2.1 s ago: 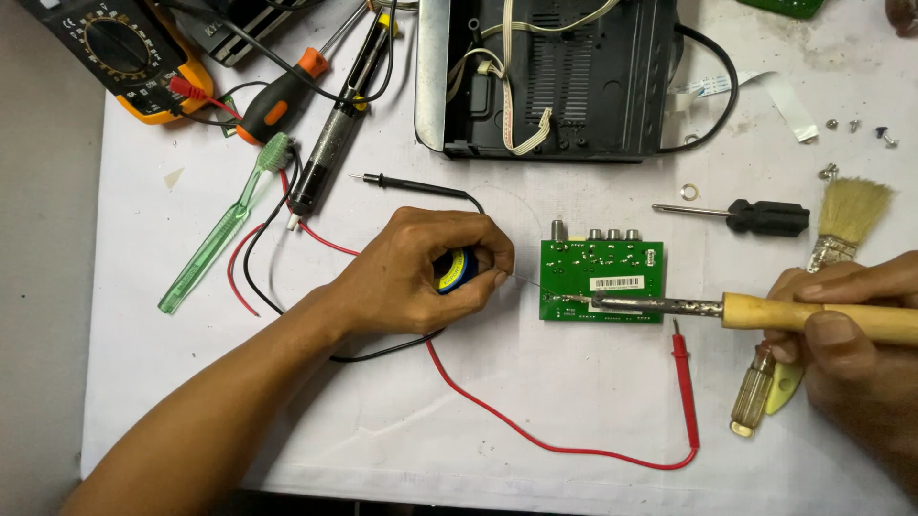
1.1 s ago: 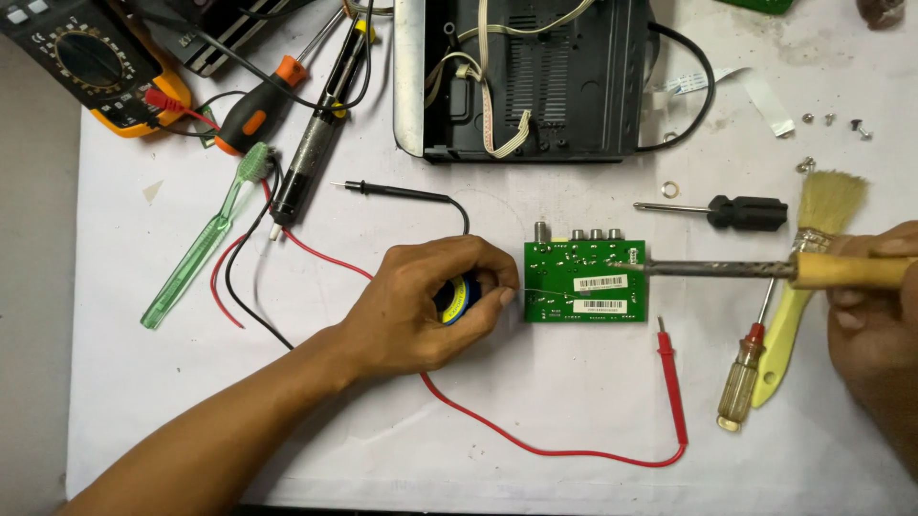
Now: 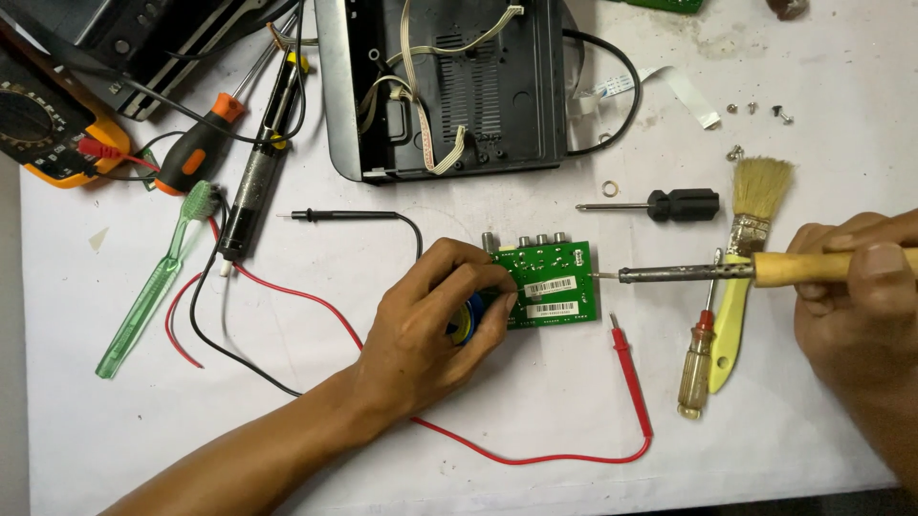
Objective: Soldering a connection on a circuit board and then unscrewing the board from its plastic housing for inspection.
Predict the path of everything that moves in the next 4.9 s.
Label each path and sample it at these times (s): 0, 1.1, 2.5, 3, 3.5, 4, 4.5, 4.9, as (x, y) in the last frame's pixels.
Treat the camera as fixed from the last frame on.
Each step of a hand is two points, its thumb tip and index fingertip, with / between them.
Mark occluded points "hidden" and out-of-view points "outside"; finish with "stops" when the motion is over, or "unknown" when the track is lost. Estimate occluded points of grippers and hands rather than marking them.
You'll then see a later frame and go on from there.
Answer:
right hand: (867, 240)/(846, 261) (845, 234)/(834, 260) (854, 240)/(838, 251) (854, 250)/(839, 259) (856, 251)/(844, 261) (850, 250)/(842, 260) (848, 256)/(838, 260) (852, 259)/(838, 267)

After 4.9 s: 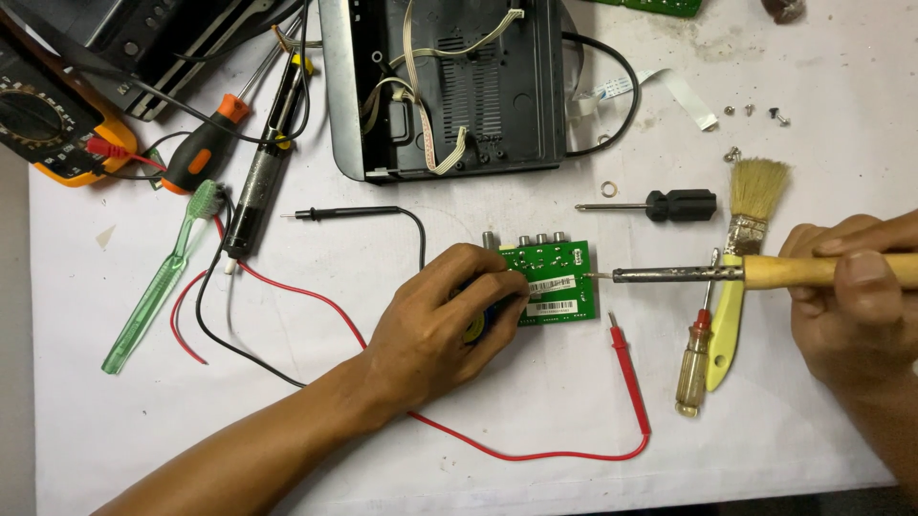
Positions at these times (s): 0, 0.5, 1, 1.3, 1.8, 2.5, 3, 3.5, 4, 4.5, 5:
soldering iron with wooden handle: (762, 272) (766, 269) (783, 257) (770, 265) (762, 268) stops
right hand: (847, 259)/(833, 266) (857, 247)/(840, 259) (881, 224)/(856, 239) (862, 239)/(839, 251) (845, 248)/(836, 254) (846, 242)/(832, 251) (859, 241)/(833, 250) (841, 244)/(828, 253) (849, 258)/(835, 265) (841, 248)/(833, 256) (852, 244)/(835, 251)

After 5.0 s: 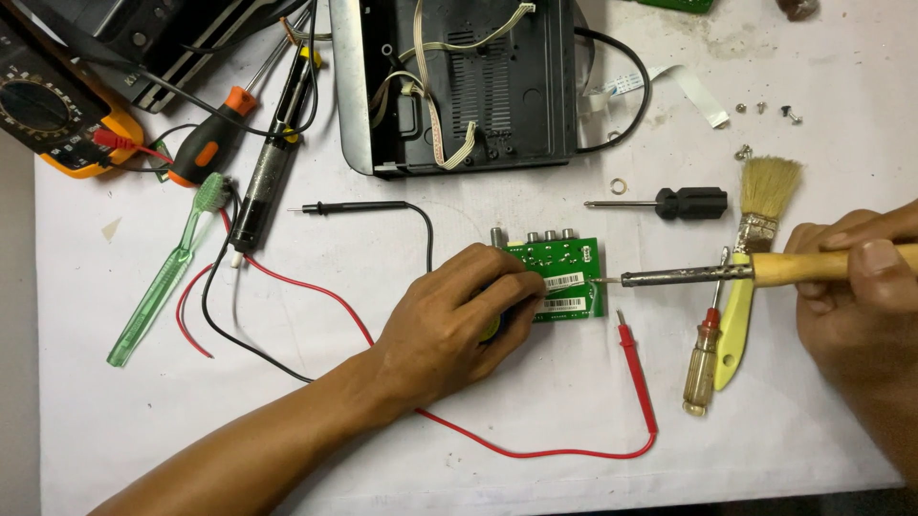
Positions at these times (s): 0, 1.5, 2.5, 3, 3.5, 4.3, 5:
soldering iron with wooden handle: (769, 269) (771, 269) (773, 270) (775, 270) (775, 270) (773, 267) (842, 177)
blue and yellow solder wire spool: (491, 325) (487, 326) (487, 327) (488, 327) (488, 327) (487, 327) (508, 381)
left hand: (539, 295)/(536, 287) (532, 294)/(532, 286) (535, 296)/(532, 289) (536, 298)/(531, 287) (535, 296)/(532, 289) (534, 297)/(530, 289) (557, 403)/(555, 392)
right hand: (864, 246)/(845, 252) (866, 244)/(847, 257) (866, 248)/(845, 261) (870, 247)/(851, 258) (871, 237)/(843, 286) (863, 241)/(849, 256) outside

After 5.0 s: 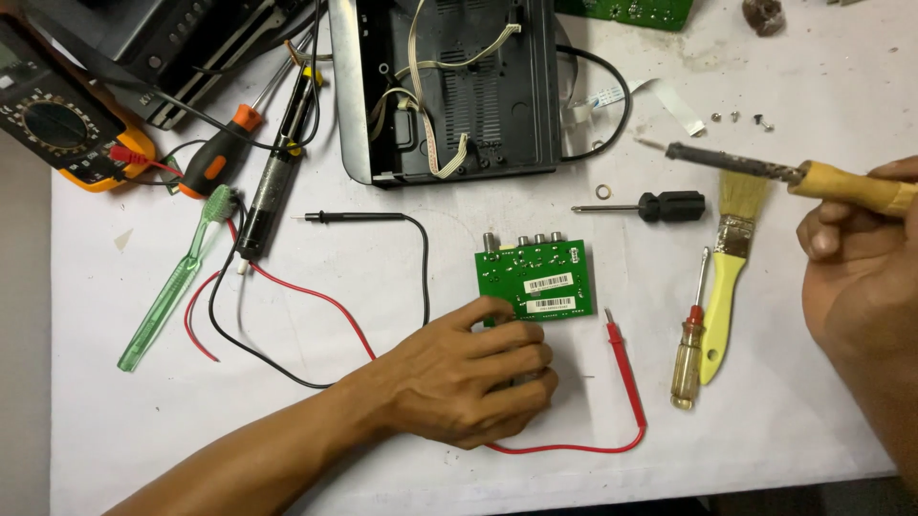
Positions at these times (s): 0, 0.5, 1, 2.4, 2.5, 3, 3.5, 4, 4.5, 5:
soldering iron with wooden handle: (810, 179) outside outside hidden hidden hidden hidden hidden hidden hidden
blue and yellow solder wire spool: (502, 380) (479, 363) stops
small green circuit board with barcode labels: (535, 282) (541, 283) (533, 297) (531, 353) (531, 354) (537, 358) stops
left hand: (545, 394)/(544, 384) (539, 325)/(529, 242) (487, 345)/(507, 247) (512, 415)/(497, 312) (513, 419)/(497, 312) stops
right hand: (914, 190)/(884, 180) outside outside (619, 345)/(625, 353) (618, 350)/(618, 356) (622, 359)/(620, 367) (619, 364)/(623, 376) (621, 362)/(627, 378) (620, 356)/(627, 375) (632, 355)/(624, 351)

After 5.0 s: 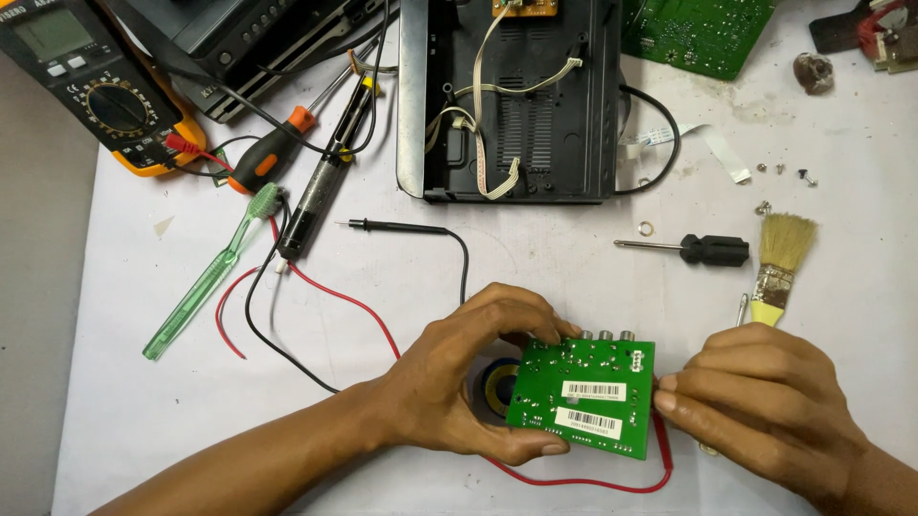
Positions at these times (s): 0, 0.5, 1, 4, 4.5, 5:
small green circuit board with barcode labels: (582, 393) (583, 394) (583, 389) (545, 294) stops
right hand: (672, 397)/(668, 393) (663, 392)/(666, 393) (657, 404)/(662, 416) (812, 169)/(811, 160) (736, 221)/(742, 202) (739, 239)/(741, 217)

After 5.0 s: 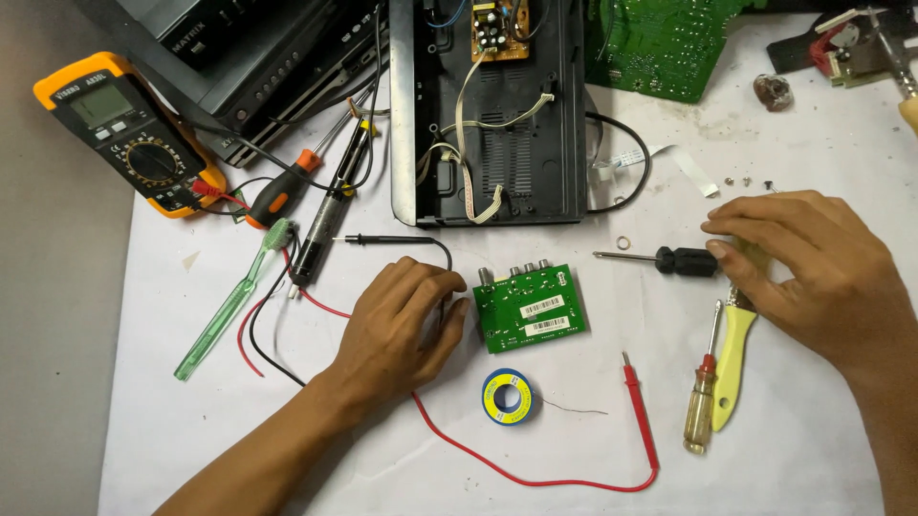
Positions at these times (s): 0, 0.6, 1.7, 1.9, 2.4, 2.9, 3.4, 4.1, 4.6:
black-handled screwdriver: (666, 259) (670, 258) (650, 264) (655, 259) (667, 260) (671, 258) (720, 224) (609, 97) (857, 34)
open black plastic housing: (488, 106) (488, 106) (488, 106) (488, 106) (488, 106) (488, 106) (488, 106) (504, 95) (673, 17)
left hand: (464, 301)/(461, 290) (450, 285)/(446, 272) (434, 224)/(398, 168) (435, 226)/(398, 170) (434, 225)/(399, 170) (434, 226)/(400, 169) (432, 222)/(396, 165) (427, 228)/(386, 161) (520, 384)/(510, 270)
right hand: (712, 248)/(713, 227) (692, 271)/(691, 240) (660, 290)/(660, 241) (662, 286)/(655, 228) (671, 289)/(672, 240) (677, 285)/(676, 240) (661, 214)/(688, 251) (599, 107)/(612, 127) (799, 21)/(824, 100)

